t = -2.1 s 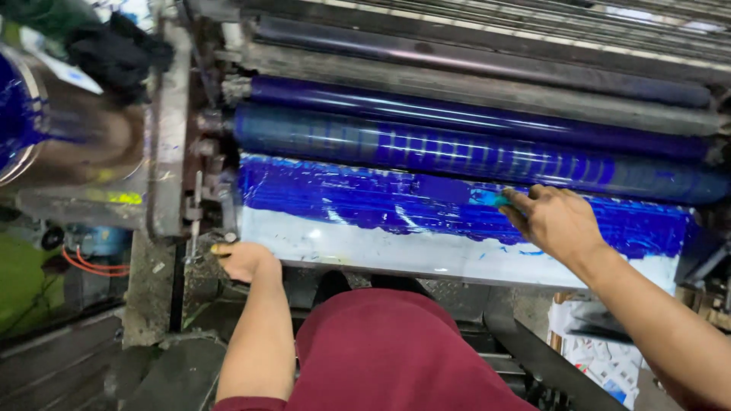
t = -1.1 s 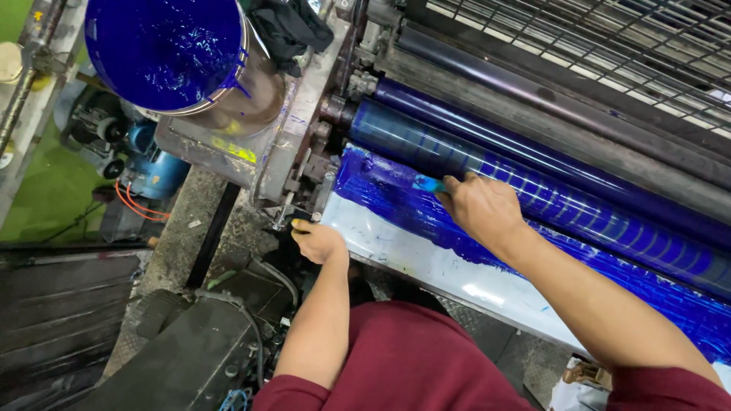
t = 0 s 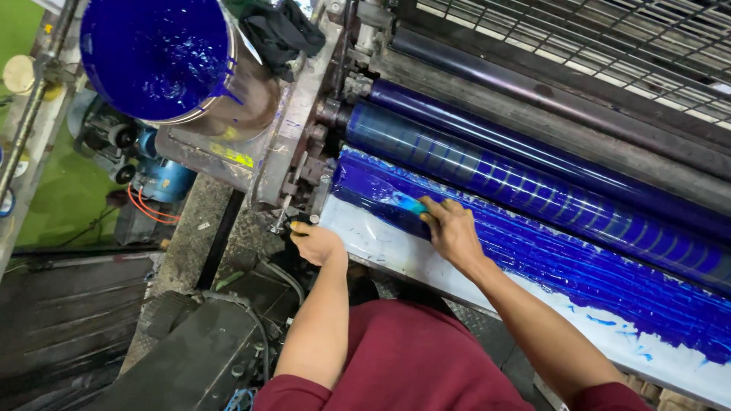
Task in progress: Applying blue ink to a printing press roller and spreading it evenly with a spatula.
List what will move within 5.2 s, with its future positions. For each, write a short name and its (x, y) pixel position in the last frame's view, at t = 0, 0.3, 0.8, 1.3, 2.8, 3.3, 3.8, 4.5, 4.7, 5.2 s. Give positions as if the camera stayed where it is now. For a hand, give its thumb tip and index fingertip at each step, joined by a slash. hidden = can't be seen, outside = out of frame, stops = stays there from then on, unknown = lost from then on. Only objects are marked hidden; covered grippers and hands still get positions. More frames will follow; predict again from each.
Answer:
ink spatula with green handle: (400, 200) (392, 138) (301, 70) (402, 144) (637, 303) outside (712, 335) (642, 319) (618, 308) (564, 299)
left hand: (291, 225)/(297, 230) (292, 222)/(298, 227) (296, 222)/(303, 227) (293, 221)/(300, 227) (373, 159)/(370, 165) (290, 179)/(293, 185) (247, 235)/(255, 241) (263, 241)/(272, 239) (262, 242)/(271, 242) (269, 235)/(276, 236)
right hand: (423, 216)/(422, 198) (434, 170)/(430, 147) (362, 74)/(334, 56) (455, 160)/(446, 137) (612, 310)/(601, 306) outside (718, 364)/(726, 354) (649, 349)/(656, 338) (625, 342)/(630, 328) (569, 329)/(576, 320)

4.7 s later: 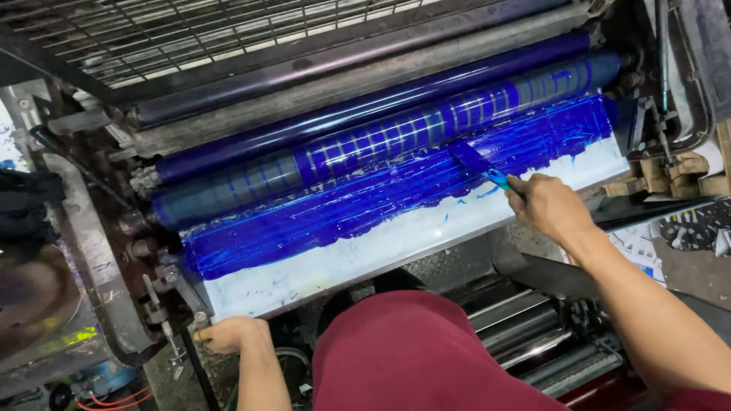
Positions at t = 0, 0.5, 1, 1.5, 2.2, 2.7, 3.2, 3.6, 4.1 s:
ink spatula with green handle: (489, 172) (444, 197) (375, 222) (309, 247) (227, 269) (280, 266) (425, 223) (457, 206) (474, 193)
white ink fountain tray: (409, 211) (409, 211) (409, 211) (409, 211) (409, 211) (421, 217) (427, 214) stops
left hand: (197, 338)/(212, 331) (201, 327)/(214, 322) (207, 318)/(219, 311) (209, 319)/(225, 309) (214, 320)/(230, 311) (216, 317)/(226, 307) (251, 320)/(255, 315) (244, 320)/(248, 319) (240, 322)/(245, 321)
right hand: (509, 194)/(509, 181) (462, 218)/(466, 205) (390, 243)/(396, 229) (325, 265)/(330, 250) (246, 284)/(258, 275) (306, 290)/(305, 265) (441, 242)/(445, 223) (470, 237)/(471, 221) (490, 219)/(493, 207)

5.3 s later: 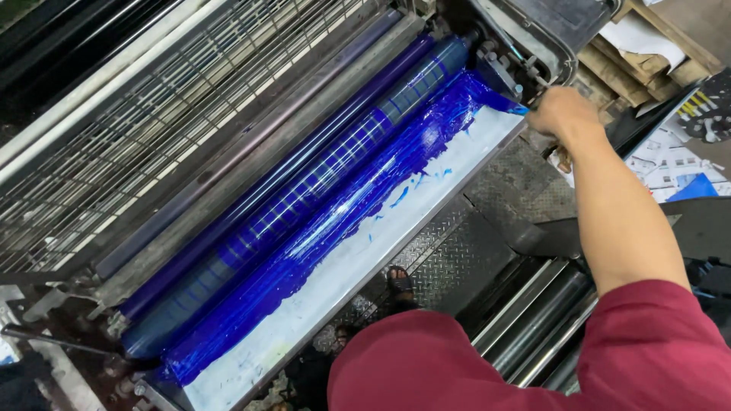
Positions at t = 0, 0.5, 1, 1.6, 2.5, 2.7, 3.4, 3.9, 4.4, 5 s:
ink spatula with green handle: (512, 107) (511, 93) (466, 154) (446, 233) (423, 190) (427, 191) (428, 186) (421, 182) (420, 176) (423, 189)
black roller crank lever: (55, 340) (55, 340) (55, 340) (89, 330) outside outside outside outside outside outside
right hand: (529, 119)/(550, 113) (526, 112)/(535, 103) (486, 187)/(498, 167) (458, 262)/(465, 248) (452, 225)/(452, 204) (450, 218)/(453, 200) (445, 206)/(448, 189) (441, 203)/(442, 187) stops

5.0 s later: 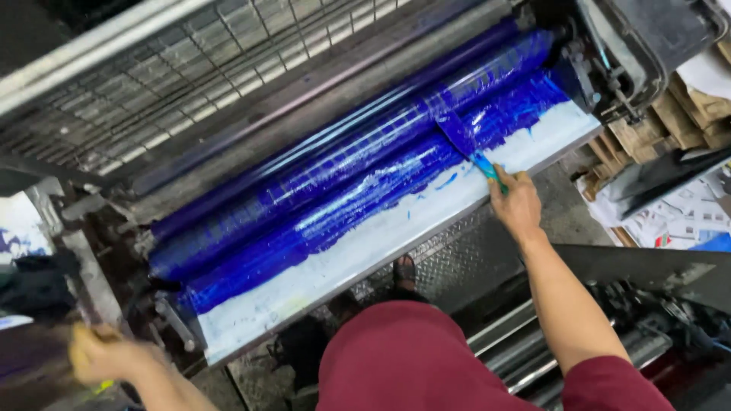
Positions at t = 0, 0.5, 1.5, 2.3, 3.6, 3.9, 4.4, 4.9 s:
ink spatula with green handle: (476, 156) (472, 153) (468, 152) (467, 160) (117, 282) outside (234, 163) (482, 165)
black roller crank lever: (117, 322) (112, 322) (93, 279) (139, 325) (150, 317) (145, 327) (157, 322) (89, 248)
left hand: (80, 321)/(100, 326) (68, 318)/(95, 321) (35, 264)/(60, 260) (82, 343)/(112, 331) (144, 332)/(174, 328) (139, 342)/(173, 336) (144, 339)/(164, 327) (13, 245)/(69, 243)
right hand: (489, 176)/(494, 160) (488, 177)/(492, 161) (482, 182)/(487, 165) (484, 184)/(488, 168) (169, 253)/(139, 257) (23, 322)/outside (284, 186)/(282, 165) (494, 197)/(505, 184)

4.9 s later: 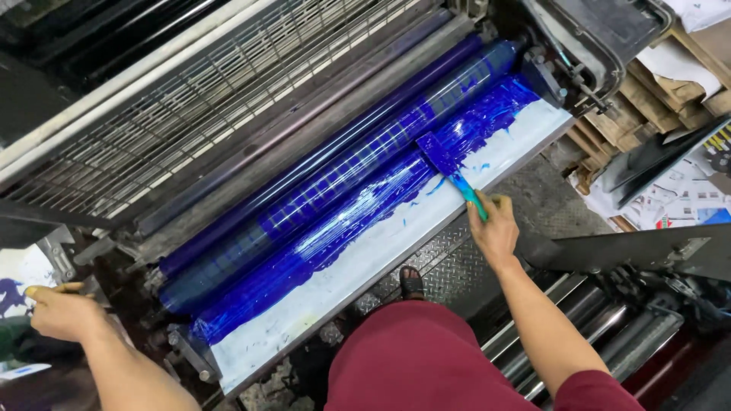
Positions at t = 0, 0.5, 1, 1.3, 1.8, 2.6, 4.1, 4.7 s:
ink spatula with green handle: (453, 176) (442, 174) (438, 172) (440, 188) (437, 187) (433, 194) stops
black roller crank lever: (94, 292) (91, 328) (100, 317) (145, 367) (128, 335) (143, 351) (111, 272) (123, 293)
left hand: (23, 296)/(74, 290) (34, 324)/(74, 319) (43, 327)/(75, 324) (86, 373)/(121, 367) (85, 349)/(110, 334) (100, 356)/(129, 354) (44, 266)/(86, 264) (54, 298)/(94, 290)
right hand: (469, 204)/(477, 191) (457, 196)/(462, 182) (455, 199)/(460, 184) (458, 209)/(462, 195) (453, 211)/(458, 198) stops

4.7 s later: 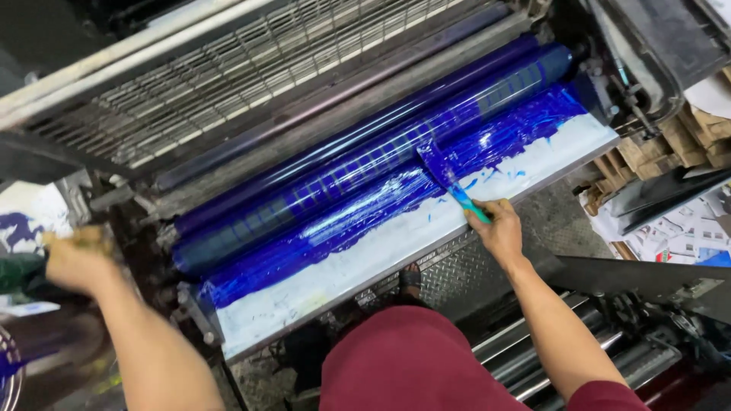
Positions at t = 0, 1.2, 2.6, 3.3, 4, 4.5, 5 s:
ink spatula with green handle: (453, 187) (451, 198) (220, 262) (58, 376) outside outside outside
black roller crank lever: (117, 245) (155, 314) (240, 303) (240, 303) (240, 303) (240, 303) hidden
metal tray locking bolt: hidden hidden hidden (192, 401) outside outside outside
left hand: (47, 240)/(89, 238) (95, 328)/(142, 328) (220, 384)/(199, 382) outside outside outside outside
right hand: (467, 214)/(476, 201) (465, 222)/(472, 209) (265, 272)/(258, 254) (137, 335)/(82, 358) outside/(70, 410) outside outside

